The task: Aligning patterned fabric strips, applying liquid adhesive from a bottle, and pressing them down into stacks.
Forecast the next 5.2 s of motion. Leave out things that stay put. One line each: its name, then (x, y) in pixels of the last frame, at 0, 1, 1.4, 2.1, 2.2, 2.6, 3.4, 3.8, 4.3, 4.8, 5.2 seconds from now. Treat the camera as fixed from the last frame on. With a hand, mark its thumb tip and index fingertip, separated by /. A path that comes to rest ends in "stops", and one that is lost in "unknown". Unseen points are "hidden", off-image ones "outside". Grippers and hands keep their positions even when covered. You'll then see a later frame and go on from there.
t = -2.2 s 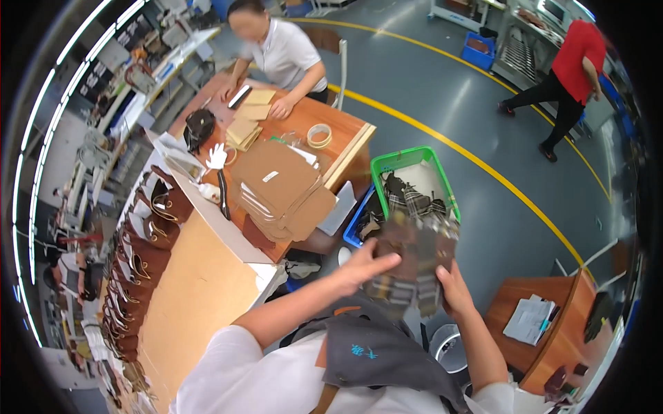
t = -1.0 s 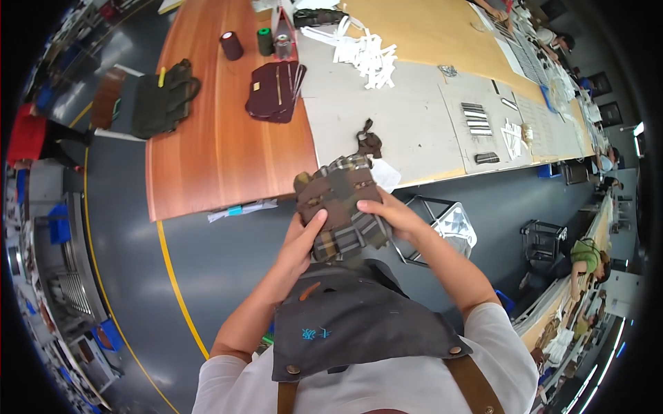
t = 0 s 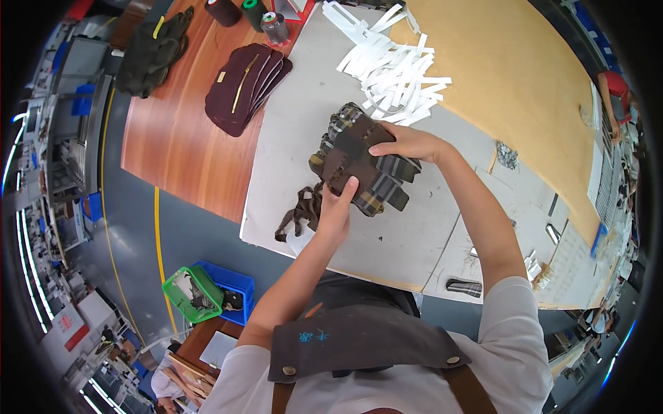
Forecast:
tied bundle of plaid fabric strips: (363, 158) (364, 165) (378, 166) (366, 162) (361, 166) (372, 182) stops
left hand: (354, 178)/(344, 166) (326, 151)/(322, 147) (298, 149)/(301, 142) (301, 134)/(298, 125) (296, 142)/(288, 136) (284, 175)/(263, 158) (364, 135)/(347, 106) (358, 136)/(340, 107) (351, 136)/(333, 107) (351, 139)/(336, 109) (360, 135)/(354, 105)
right hand: (369, 152)/(366, 129) (439, 300)/(433, 300) (426, 278)/(420, 279) (460, 282)/(455, 278) (470, 292)/(466, 288) (514, 282)/(512, 274) (506, 240)/(503, 234) (505, 241)/(501, 236) (506, 244)/(502, 240) (505, 247)/(501, 242) (502, 249)/(499, 244)

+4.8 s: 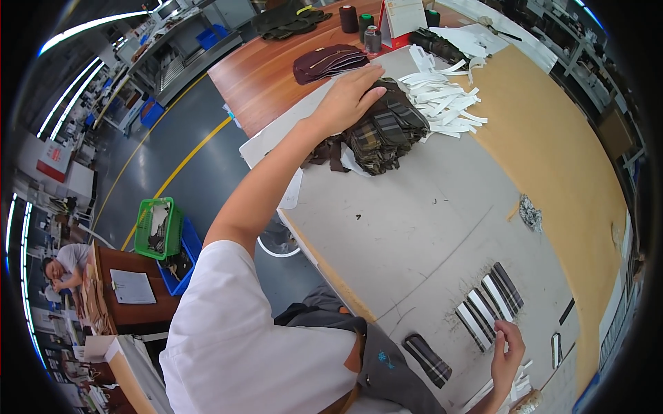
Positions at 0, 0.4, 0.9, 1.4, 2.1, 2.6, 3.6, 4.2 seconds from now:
tied bundle of plaid fabric strips: (383, 127) (383, 127) (383, 127) (383, 127) (385, 124) (387, 123) (386, 119) (362, 126)
left hand: (381, 89)/(381, 68) (389, 89)/(395, 71) (385, 109)/(394, 91) (336, 122)/(325, 107) (376, 143)/(356, 137) (395, 148)/(362, 136) (382, 136)/(359, 133) (364, 143)/(351, 142)
right hand: (502, 331)/(498, 325) (497, 334)/(494, 329) (498, 331)/(496, 323) (499, 244)/(496, 233) (386, 97)/(414, 106) (399, 99)/(407, 97) (412, 80)/(418, 76) (358, 84)/(371, 70)

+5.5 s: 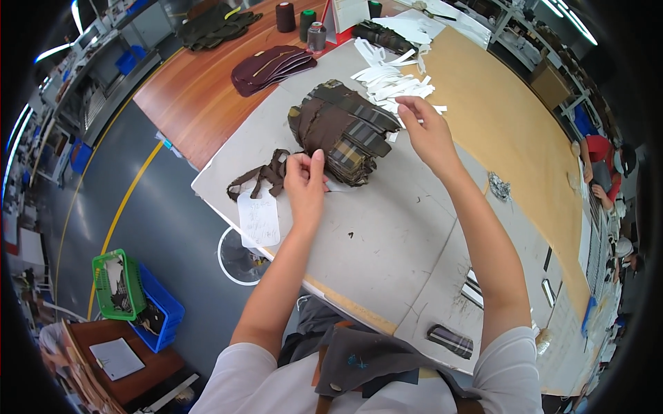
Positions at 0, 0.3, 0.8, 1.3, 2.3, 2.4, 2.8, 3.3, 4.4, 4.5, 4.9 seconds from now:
dark olive striped fabric strip: (357, 107) (353, 108) (356, 116) (345, 156) (334, 207) (335, 206) (344, 194) (345, 104) (450, 302) (434, 287) (443, 280)
left hand: (320, 151)/(314, 164) (307, 134)/(297, 131) (320, 98)/(312, 90) (290, 145)/(285, 136) (268, 201)/(260, 181) (270, 199)/(261, 180) (284, 182)/(274, 163) (311, 81)/(307, 69) (419, 277)/(426, 273) (404, 266)/(412, 264) (427, 278)/(439, 272)
right hand: (396, 106)/(395, 103) (387, 117)/(396, 128) (378, 132)/(383, 123) (396, 153)/(389, 152) (409, 189)/(387, 205) (410, 189)/(388, 205) (400, 193)/(390, 202) (385, 116)/(383, 124) (471, 315)/(467, 316) (472, 314)/(468, 314) (508, 340)/(509, 334)

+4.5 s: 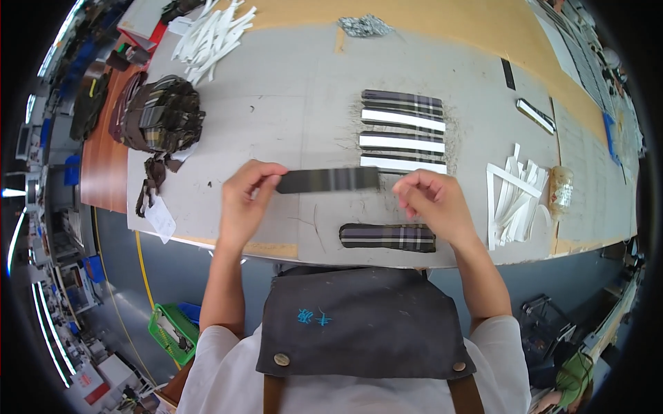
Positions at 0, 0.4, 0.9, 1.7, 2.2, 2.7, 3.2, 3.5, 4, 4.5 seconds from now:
dark olive striped fabric strip: (327, 180) (314, 170) (319, 166) stops
white backing strip: (515, 180) (515, 180) (515, 180) (515, 180) (502, 176) (452, 175) (399, 119) (396, 106) (397, 109) (398, 103)
left hand: (275, 179)/(282, 172) (297, 178)/(303, 165) (362, 193)/(374, 178) (373, 147)/(380, 128) (354, 149)/(364, 137) (426, 180)/(427, 172) (356, 122)/(354, 112) (356, 107)/(352, 96) stops
right hand: (410, 187)/(404, 189) (495, 200)/(492, 192) (440, 202)/(440, 187) (429, 157)/(414, 130) (499, 184)/(499, 166) (450, 183)/(450, 170) (436, 130)/(431, 127) (436, 115)/(435, 113) (439, 118)/(439, 113) (447, 114)/(447, 106)

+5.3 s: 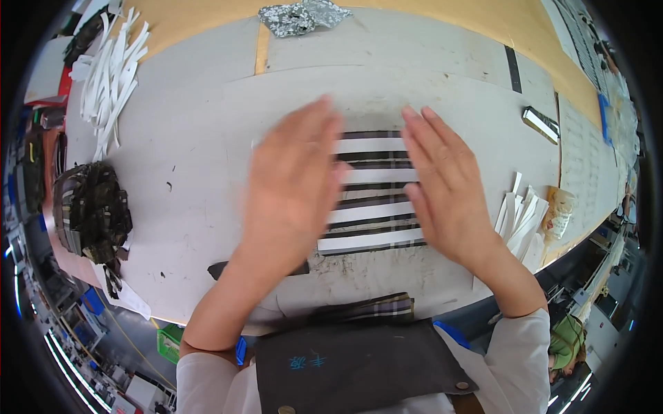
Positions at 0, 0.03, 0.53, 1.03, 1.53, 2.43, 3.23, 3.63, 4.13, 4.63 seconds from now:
purple plaid fabric strip: (373, 176) (373, 176) (373, 176) (373, 176) (373, 176) (373, 176) (373, 176) (379, 174) (382, 179) (410, 191)
purple plaid fabric strip: (371, 211) (371, 211) (371, 211) (371, 211) (371, 211) (352, 206) (479, 207) (486, 231) (473, 220) (460, 193)
left hand: (326, 170)/(321, 120) (338, 180)/(335, 125) (333, 205)/(321, 145) (251, 210)/(213, 162) (343, 262)/(353, 240) (319, 188)/(310, 190) (307, 165)/(298, 153) (307, 159)/(297, 159) (317, 158)/(311, 153) (370, 162)/(368, 156)
right hand: (424, 181)/(415, 140) (413, 187)/(404, 142) (369, 192)/(369, 130) (324, 222)/(313, 169) (373, 255)/(364, 207) (357, 220)/(350, 183) (531, 176)/(508, 136) (505, 223)/(477, 129) (510, 206)/(469, 123) (421, 198)/(427, 123)

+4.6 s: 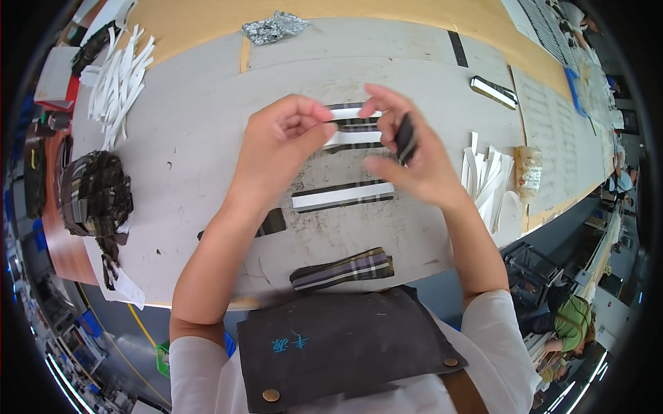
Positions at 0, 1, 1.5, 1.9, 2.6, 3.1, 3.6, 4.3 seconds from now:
white backing strip: (347, 113) (330, 116) (303, 122) hidden hidden hidden hidden hidden
purple plaid fabric strip: (347, 111) (330, 116) (305, 121) (415, 77) hidden hidden hidden hidden
purple plaid fabric strip: (357, 137) (419, 123) (347, 121) (411, 85) hidden hidden hidden hidden
purple plaid fabric strip: (405, 139) (415, 128) (358, 121) (407, 91) hidden hidden hidden hidden
purple plaid fabric strip: (343, 196) (343, 196) (343, 196) (343, 196) (333, 193) (339, 191) (340, 191) (353, 186)
left hand: (329, 127)/(327, 123) (283, 124)/(282, 107) (286, 118)/(280, 116) (311, 133)/(306, 139) (290, 193)/(286, 191) (290, 198)/(287, 193) (288, 195)/(284, 194) (338, 188)/(335, 180)
right hand: (375, 151)/(370, 91) (398, 122)/(374, 101) (338, 132)/(327, 110) (392, 73)/(385, 75) (377, 199)/(356, 181) (366, 225)/(335, 200) (364, 224)/(333, 198) (366, 213)/(349, 178)

